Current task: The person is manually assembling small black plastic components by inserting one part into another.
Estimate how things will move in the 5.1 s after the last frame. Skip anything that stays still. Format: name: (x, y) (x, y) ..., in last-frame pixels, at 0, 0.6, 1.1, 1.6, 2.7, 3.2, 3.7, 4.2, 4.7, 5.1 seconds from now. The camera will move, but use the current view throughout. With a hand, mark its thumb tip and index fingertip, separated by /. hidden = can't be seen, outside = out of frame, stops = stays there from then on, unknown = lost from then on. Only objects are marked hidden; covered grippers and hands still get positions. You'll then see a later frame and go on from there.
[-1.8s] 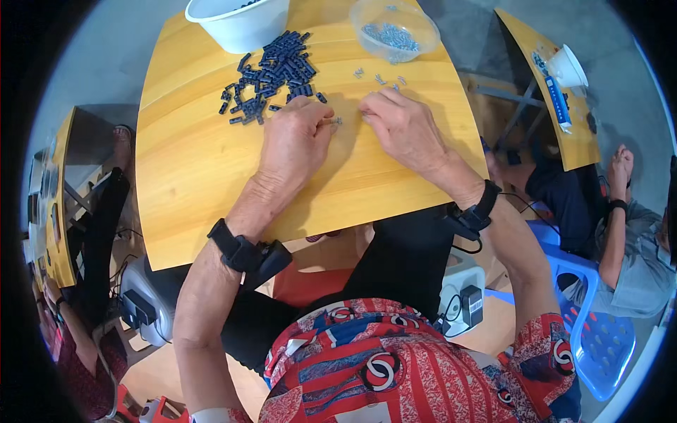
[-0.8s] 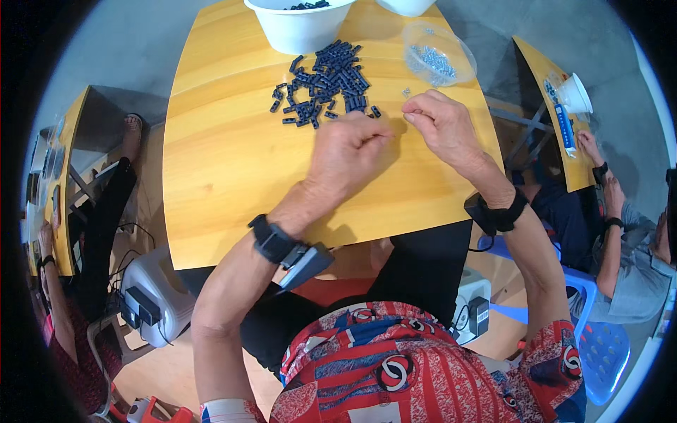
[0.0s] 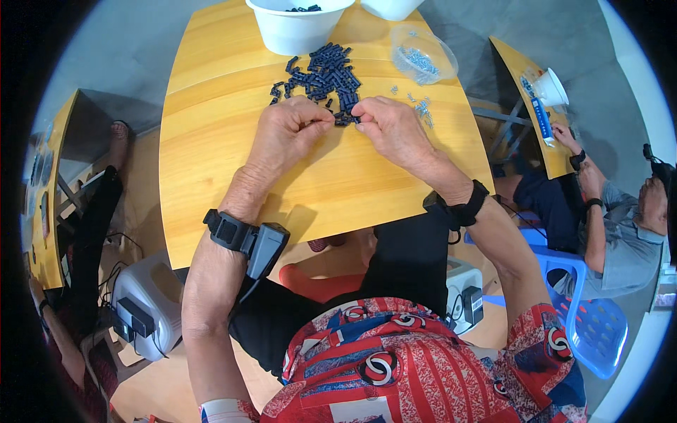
small black plastic connector: (357, 119) (360, 137) (358, 137) (352, 143) (350, 141) (351, 139) (350, 150) (333, 134) (345, 144) (348, 148)
left hand: (325, 128)/(325, 121) (330, 139)/(330, 132) (356, 143)/(352, 141) (347, 137)/(349, 147) (346, 139)/(348, 148) (346, 137)/(346, 150) (348, 144)/(347, 154) (332, 134)/(334, 143) (343, 145)/(344, 154) (345, 150)/(345, 158)
right hand: (361, 124)/(360, 118) (365, 142)/(365, 133) (364, 144)/(367, 136) (351, 155)/(354, 138) (351, 152)/(356, 137) (350, 152)/(355, 138) (354, 155)/(358, 146) (408, 119)/(407, 115) (373, 102)/(371, 97) (349, 95)/(344, 95)

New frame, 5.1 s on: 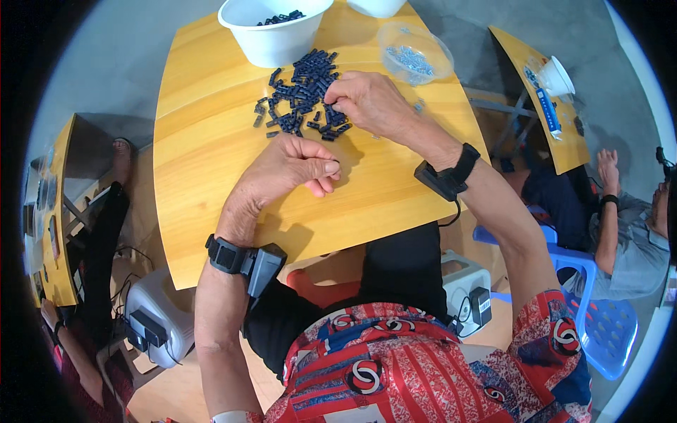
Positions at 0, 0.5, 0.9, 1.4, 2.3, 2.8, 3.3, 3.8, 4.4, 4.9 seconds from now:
small silver metal insert: (376, 136) (376, 136) (376, 136) (361, 150) (332, 151) (336, 149) (328, 161) (323, 170) (326, 160) hidden
left hand: (333, 166)/(335, 173) (333, 169)/(332, 176) (335, 166)/(333, 172) (335, 164)/(336, 169) (338, 159)/(340, 156) (337, 157)/(339, 155) (339, 163)/(343, 164) (338, 166)/(339, 173) (334, 156)/(336, 163) (336, 160)/(336, 168)
right hand: (336, 104)/(332, 105) (374, 93)/(372, 90) (389, 143)/(391, 135) (368, 145)/(369, 146) (352, 138)/(336, 142) (352, 137)/(338, 133) (346, 147)/(336, 135) (334, 150)/(330, 141) (351, 141)/(347, 138) (346, 163)/(341, 160)

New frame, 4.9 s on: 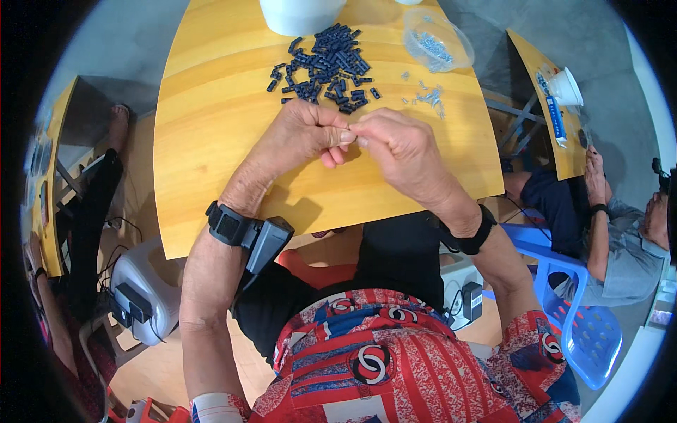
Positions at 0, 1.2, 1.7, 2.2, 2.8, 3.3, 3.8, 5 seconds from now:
small black plastic connector: (350, 130) hidden (306, 132) (310, 134) (312, 134) (311, 132) (312, 133) (320, 205)
small black plastic connector: hidden hidden hidden hidden hidden (329, 92) (337, 118) (342, 197)
left hand: (352, 133)/(350, 142) (332, 170)/(336, 179) (303, 140)/(308, 141) (308, 144)/(310, 142) (311, 143)/(314, 140) (309, 142)/(312, 141) (310, 144)/(312, 142) (318, 218)/(319, 207)
right hand: (363, 137)/(358, 134) (350, 183)/(354, 174) (339, 96)/(343, 93) (323, 94)/(328, 87) (318, 83)/(314, 81) (332, 88)/(321, 90) (340, 113)/(330, 118) (347, 196)/(336, 197)

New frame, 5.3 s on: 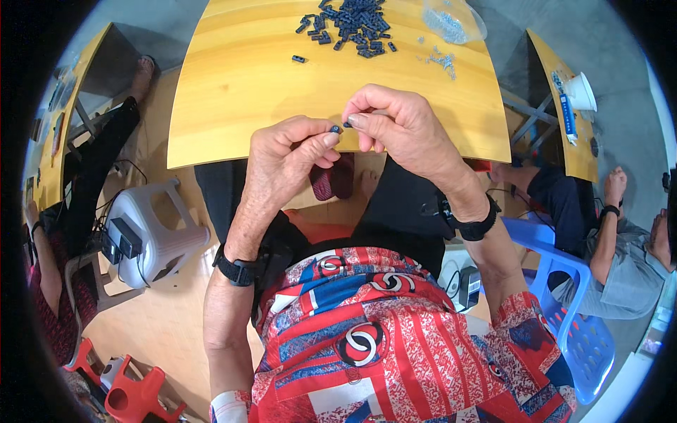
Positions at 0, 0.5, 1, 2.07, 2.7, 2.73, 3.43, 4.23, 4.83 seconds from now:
small black plastic connector: (347, 125) (339, 132) (335, 131) (336, 112) (336, 116) (336, 116) (336, 119) (340, 118) (341, 116)
right hand: (352, 122)/(347, 123) (345, 126)/(349, 124) (342, 124)/(345, 122) (342, 133)/(346, 113) (348, 116)/(351, 111) (345, 115)/(350, 111) (339, 117)/(338, 118) (341, 142)/(354, 126) (350, 116)/(352, 114)

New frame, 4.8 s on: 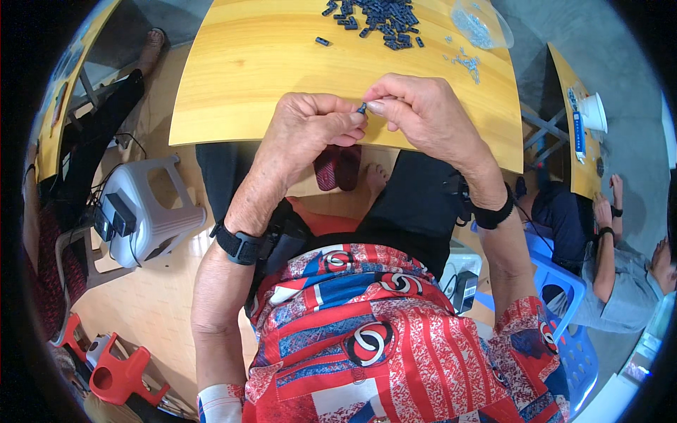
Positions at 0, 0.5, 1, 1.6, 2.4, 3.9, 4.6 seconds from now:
small black plastic connector: (361, 110) (363, 109) (363, 104) (365, 111) (371, 112) (388, 118) hidden
left hand: (354, 117)/(360, 117) (357, 115)/(362, 116) (357, 111)/(362, 111) (357, 119)/(364, 115) (360, 118)/(364, 122) (382, 122)/(385, 130) (375, 131)/(380, 135)
right hand: (374, 107)/(375, 105) (370, 103)/(378, 104) (373, 120)/(378, 95) (368, 130)/(383, 119) (374, 128)/(394, 124) (390, 132)/(412, 133) (376, 146)/(397, 138)

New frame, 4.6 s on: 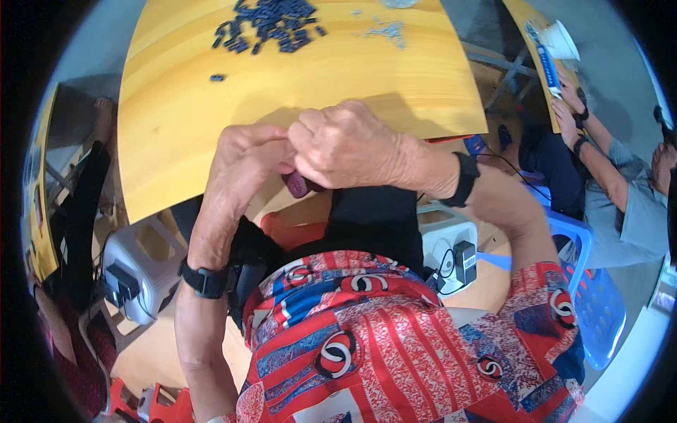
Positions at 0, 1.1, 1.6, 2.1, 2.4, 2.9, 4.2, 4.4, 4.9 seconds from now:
left hand: (292, 149)/(301, 149) (194, 98)/(196, 87) (211, 91)/(210, 75) (215, 83)/(216, 77) stops
right hand: (300, 162)/(318, 146) (474, 99)/(474, 91) (442, 77)/(432, 69) (338, 71)/(339, 73) (304, 40)/(300, 43) (297, 27)/(294, 30) (332, 14)/(333, 10) (307, 15)/(301, 13) (294, 26)/(294, 23)

